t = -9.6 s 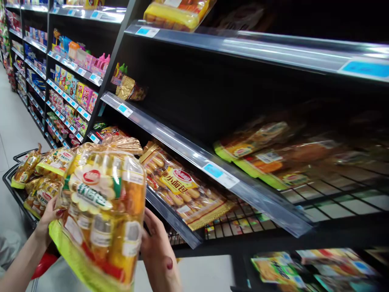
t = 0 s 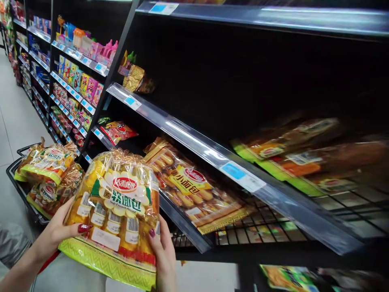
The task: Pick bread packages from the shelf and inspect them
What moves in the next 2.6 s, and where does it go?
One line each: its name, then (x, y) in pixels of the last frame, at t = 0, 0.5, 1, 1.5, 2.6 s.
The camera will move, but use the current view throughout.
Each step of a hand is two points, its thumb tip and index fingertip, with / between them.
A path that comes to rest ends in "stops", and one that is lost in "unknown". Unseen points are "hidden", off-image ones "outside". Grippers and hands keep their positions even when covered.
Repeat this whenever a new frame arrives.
soft bread bag with yellow-green edge: (117, 213) (108, 207) (100, 203) (101, 195) (99, 196)

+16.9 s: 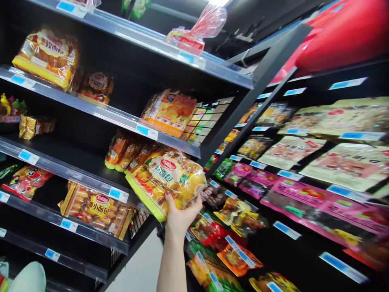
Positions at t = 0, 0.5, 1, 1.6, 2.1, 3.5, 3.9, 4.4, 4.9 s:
soft bread bag with yellow-green edge: (165, 180) (94, 221) (42, 290) outside outside outside outside outside outside
right hand: (167, 191)/(196, 192) (115, 232)/(121, 208) outside/(85, 250) outside/(72, 264) outside outside/(52, 281) outside/(56, 277) unknown

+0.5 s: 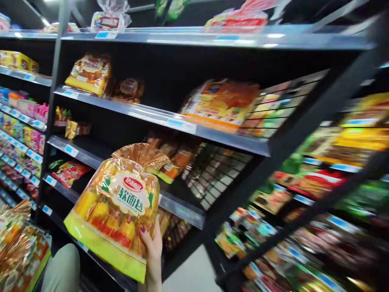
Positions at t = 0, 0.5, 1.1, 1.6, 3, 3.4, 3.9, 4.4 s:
soft bread bag with yellow-green edge: (120, 209) (75, 249) (62, 258) (54, 270) (65, 271) (68, 269) (72, 286) (63, 286)
right hand: (141, 222)/(150, 205) (94, 266)/(111, 234) (77, 274)/(99, 243) outside/(76, 261) (93, 278)/(82, 253) (92, 280)/(86, 251) unknown

